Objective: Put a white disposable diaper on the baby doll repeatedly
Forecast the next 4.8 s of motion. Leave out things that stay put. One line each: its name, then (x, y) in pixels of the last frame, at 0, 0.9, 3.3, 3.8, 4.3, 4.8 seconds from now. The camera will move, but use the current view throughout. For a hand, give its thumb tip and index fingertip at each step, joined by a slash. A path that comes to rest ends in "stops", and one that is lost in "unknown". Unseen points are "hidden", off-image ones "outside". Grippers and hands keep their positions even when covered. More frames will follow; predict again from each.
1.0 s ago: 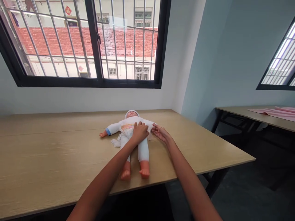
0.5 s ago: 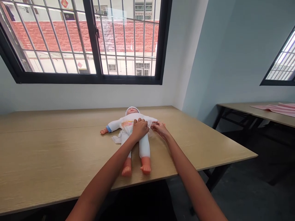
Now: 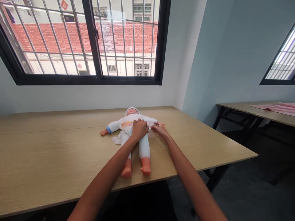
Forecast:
left hand: (147, 126)/(146, 129) (148, 127)/(150, 127) (156, 133)/(156, 128) (153, 131)/(150, 129) (118, 126)/(118, 128) (119, 135)/(118, 138)
right hand: (151, 127)/(153, 124) (153, 122)/(154, 121) (139, 115)/(139, 114) (153, 123)/(153, 125) (155, 123)/(153, 127) (157, 122)/(155, 127)

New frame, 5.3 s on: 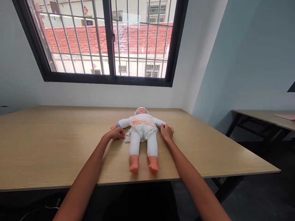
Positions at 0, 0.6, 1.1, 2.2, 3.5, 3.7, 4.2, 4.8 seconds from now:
left hand: (125, 140)/(124, 139) (131, 135)/(131, 129) (126, 129)/(125, 127) (121, 140)/(118, 137) (138, 128)/(138, 123) (138, 128)/(139, 122) (138, 129)/(141, 124) (138, 129)/(141, 124)
right hand: (163, 125)/(161, 128) (162, 124)/(160, 129) (125, 125)/(129, 125) (128, 127)/(126, 125) (139, 118)/(138, 121) (140, 118)/(139, 121) (147, 123)/(144, 119) (148, 123)/(145, 117)

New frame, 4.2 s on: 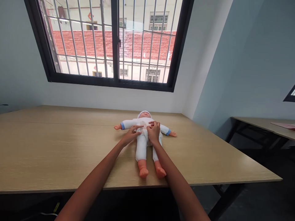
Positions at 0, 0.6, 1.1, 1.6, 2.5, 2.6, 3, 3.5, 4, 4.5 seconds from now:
left hand: (142, 133)/(145, 128) (141, 132)/(145, 128) (135, 126)/(138, 126) (139, 129)/(138, 130) stops
right hand: (150, 127)/(147, 122) (151, 127)/(148, 121) (147, 123)/(143, 123) (140, 126)/(139, 133) (140, 125)/(140, 135) (140, 124)/(140, 135) (139, 126)/(136, 135) (138, 126)/(136, 137) (142, 124)/(136, 132) (142, 123)/(137, 129)

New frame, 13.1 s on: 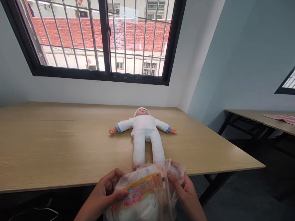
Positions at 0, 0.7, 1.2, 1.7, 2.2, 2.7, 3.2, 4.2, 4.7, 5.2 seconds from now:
white disposable diaper: (143, 196) (141, 197) (140, 197) (142, 196) (147, 193) (148, 192) (147, 193) (149, 195) stops
left hand: (128, 190)/(126, 184) (129, 188)/(127, 181) (130, 188)/(129, 183) (129, 187)/(130, 174) (155, 191)/(153, 197) (151, 189)/(146, 197) (157, 194)/(155, 201) (152, 185)/(148, 190) (155, 189)/(151, 189) (153, 188)/(147, 189)
right hand: (168, 171)/(163, 164) (177, 168)/(178, 160) (167, 173)/(166, 162) (165, 183)/(165, 169) (155, 194)/(154, 178) (157, 192)/(154, 179) (158, 190)/(159, 179) (161, 187)/(163, 180) (155, 192)/(160, 176) (162, 184)/(165, 180)

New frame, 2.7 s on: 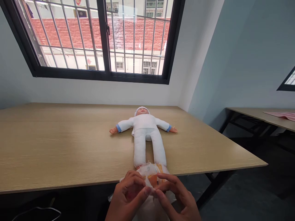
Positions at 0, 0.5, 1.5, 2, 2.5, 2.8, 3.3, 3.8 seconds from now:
white disposable diaper: (148, 192) (148, 192) (150, 195) (150, 195) (152, 195) (151, 195) (147, 196) (158, 194)
left hand: (152, 189)/(147, 196) (158, 193)/(156, 200) (152, 184)/(149, 189) (156, 189)/(152, 188) (154, 188)/(148, 188) (149, 187)/(146, 177) (138, 200)/(134, 189) unknown
right hand: (158, 191)/(155, 178) (159, 190)/(160, 179) (162, 186)/(163, 180) (156, 192)/(160, 176) (163, 183)/(166, 179) (169, 177)/(172, 172) (175, 172)/(175, 159) (173, 202)/(168, 202)

